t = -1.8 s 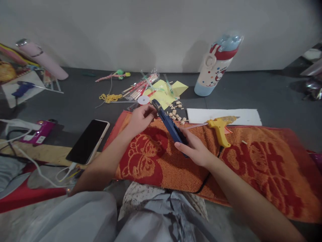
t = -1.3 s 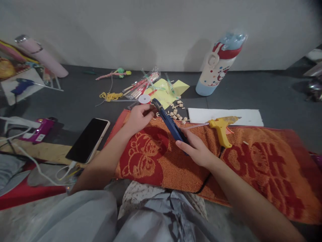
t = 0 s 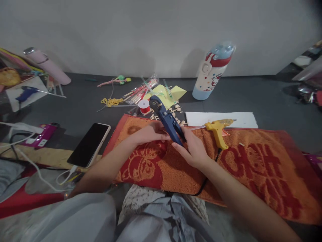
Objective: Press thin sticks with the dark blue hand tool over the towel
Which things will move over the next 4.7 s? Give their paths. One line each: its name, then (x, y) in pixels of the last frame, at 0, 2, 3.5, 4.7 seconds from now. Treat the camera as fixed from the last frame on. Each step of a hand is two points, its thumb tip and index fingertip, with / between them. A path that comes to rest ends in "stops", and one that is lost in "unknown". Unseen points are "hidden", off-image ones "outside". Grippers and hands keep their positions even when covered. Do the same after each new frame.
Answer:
dark blue crimping pliers: (168, 122) (172, 121) (169, 130) (169, 126)
thin wooden stick: (152, 112) (158, 107) (151, 115) (152, 114)
left hand: (171, 138)/(172, 134) (173, 127)/(173, 128) (155, 118)/(154, 117) (152, 117)/(153, 118)
right hand: (173, 143)/(175, 125) (175, 136)/(171, 132) (175, 147)/(172, 131) (175, 143)/(174, 129)

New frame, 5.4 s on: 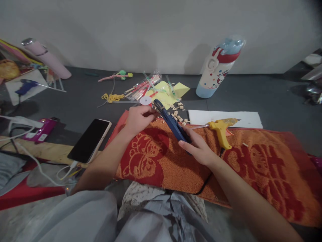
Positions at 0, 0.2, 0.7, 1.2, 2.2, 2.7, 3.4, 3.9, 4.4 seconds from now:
dark blue crimping pliers: (172, 124) (172, 124) (171, 124) (170, 126) (170, 127) (170, 127) (170, 126) (177, 120) (173, 117)
thin wooden stick: (155, 110) (155, 110) (154, 111) (152, 113) (151, 114) (151, 114) (151, 113) (154, 108) (157, 104)
left hand: (157, 114)/(156, 117) (157, 114)/(156, 118) (156, 115)/(154, 120) (159, 117)/(154, 122) (156, 118)/(152, 121) (158, 117)/(154, 122) (159, 118)/(153, 123) (150, 98)/(156, 109) (180, 137)/(183, 125)
right hand: (178, 142)/(176, 125) (178, 142)/(176, 126) (178, 141)/(175, 128) (178, 144)/(175, 130) (177, 144)/(174, 134) (177, 144)/(174, 134) (178, 143)/(175, 135) (184, 137)/(178, 133) (179, 137)/(173, 126)

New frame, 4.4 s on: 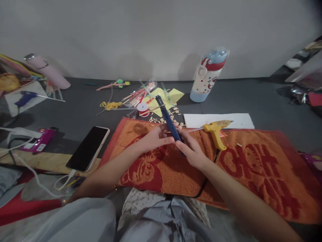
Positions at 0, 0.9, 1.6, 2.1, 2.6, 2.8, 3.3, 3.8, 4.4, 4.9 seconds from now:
dark blue crimping pliers: (169, 122) (167, 124) (174, 125) (182, 122) (173, 126) (168, 131) (167, 133) (166, 135) (169, 131) (168, 133)
thin wooden stick: (153, 110) (151, 113) (157, 110) (162, 104) (154, 114) (150, 120) (148, 125) (147, 127) (151, 118) (149, 121)
left hand: (175, 141)/(179, 129) (178, 137)/(174, 129) (178, 133)/(175, 130) (165, 132)/(171, 130) (153, 117)/(153, 111) (154, 122)/(154, 118) (153, 127)/(153, 122) (153, 127)/(152, 123) (152, 122)/(153, 123) (154, 126)/(150, 128)
right hand: (175, 141)/(169, 130) (172, 142)/(169, 133) (178, 136)/(174, 142) (187, 130)/(181, 137) (178, 140)/(175, 132) (175, 146)/(173, 136) (175, 151)/(170, 139) (175, 152)/(170, 140) (174, 150)/(173, 129) (176, 152)/(173, 131)

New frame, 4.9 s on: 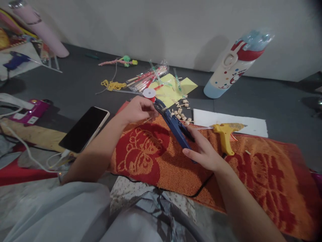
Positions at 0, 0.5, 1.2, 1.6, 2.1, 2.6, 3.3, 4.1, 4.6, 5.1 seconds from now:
dark blue crimping pliers: (175, 126) (173, 129) (177, 123) (175, 124) (176, 123) (176, 123) (176, 123) (176, 122) (180, 114) (176, 115)
thin wooden stick: (155, 110) (156, 109) (157, 109) (156, 108) (157, 108) (158, 109) (158, 110) (158, 108) (167, 98) (163, 101)
left hand: (160, 117)/(155, 118) (160, 120)/(163, 112) (165, 113)/(161, 115) (162, 111)/(159, 112) (161, 110)/(158, 111) (162, 111)/(159, 111) (162, 113)/(159, 114) (161, 109)/(158, 113) (187, 135)/(183, 129) (190, 135)/(184, 125)
right hand: (181, 149)/(180, 125) (182, 152)/(178, 130) (180, 145)/(182, 125) (179, 146)/(179, 126) (183, 142)/(180, 126) (183, 142)/(180, 127) (183, 143)/(180, 126) (182, 139)/(179, 128) (184, 135)/(179, 122) (181, 137)/(176, 122)

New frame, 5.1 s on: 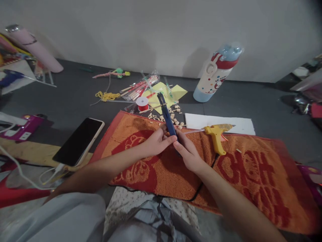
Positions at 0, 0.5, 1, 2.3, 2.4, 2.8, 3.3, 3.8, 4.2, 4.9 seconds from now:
dark blue crimping pliers: (168, 121) (168, 121) (168, 121) (166, 131) (165, 132) (165, 134) (169, 128) stops
thin wooden stick: (154, 109) (154, 109) (154, 108) hidden hidden hidden (151, 116) stops
left hand: (181, 139)/(177, 130) (180, 137)/(175, 132) (180, 136)/(175, 130) (154, 122)/(154, 115) (153, 124)/(153, 115) (153, 125)/(152, 117) (154, 117)/(154, 119) (158, 120)/(154, 122) (157, 119)/(153, 123) (154, 118)/(152, 124)
right hand: (173, 142)/(168, 128) (173, 141)/(168, 129) (174, 140)/(168, 128) (173, 151)/(170, 134) (174, 152)/(170, 134) (175, 155)/(168, 136) (172, 148)/(173, 128) (176, 149)/(174, 128) (177, 148)/(173, 130) (177, 145)/(172, 130)

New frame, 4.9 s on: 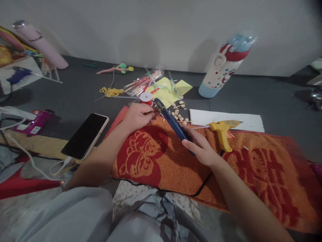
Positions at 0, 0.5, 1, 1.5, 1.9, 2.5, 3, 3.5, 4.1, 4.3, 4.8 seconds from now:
dark blue crimping pliers: (173, 123) (173, 125) (173, 124) (174, 116) (172, 119) (172, 119) (178, 118) (172, 127) (171, 127) (173, 124) (173, 123)
thin wooden stick: (155, 112) (153, 111) (153, 111) (156, 104) (155, 105) (155, 105) (160, 104) (158, 107) (156, 109) (155, 110) (153, 111)
left hand: (158, 113)/(155, 119) (161, 117)/(159, 119) (158, 113)/(155, 120) (179, 127)/(175, 124) (180, 128)/(177, 122) (181, 128)/(178, 122) (170, 120)/(167, 123) (158, 116)/(160, 111) (159, 116)/(156, 115) (156, 113)/(158, 113) (156, 113)/(158, 117)
right hand: (182, 140)/(177, 126) (182, 144)/(177, 126) (181, 140)/(176, 128) (180, 134)/(174, 125) (177, 136)/(171, 126) (177, 136)/(172, 126) (182, 131)/(178, 124) (177, 144)/(176, 126) (178, 146)/(175, 128) (177, 142)/(178, 123) (177, 146)/(179, 123)

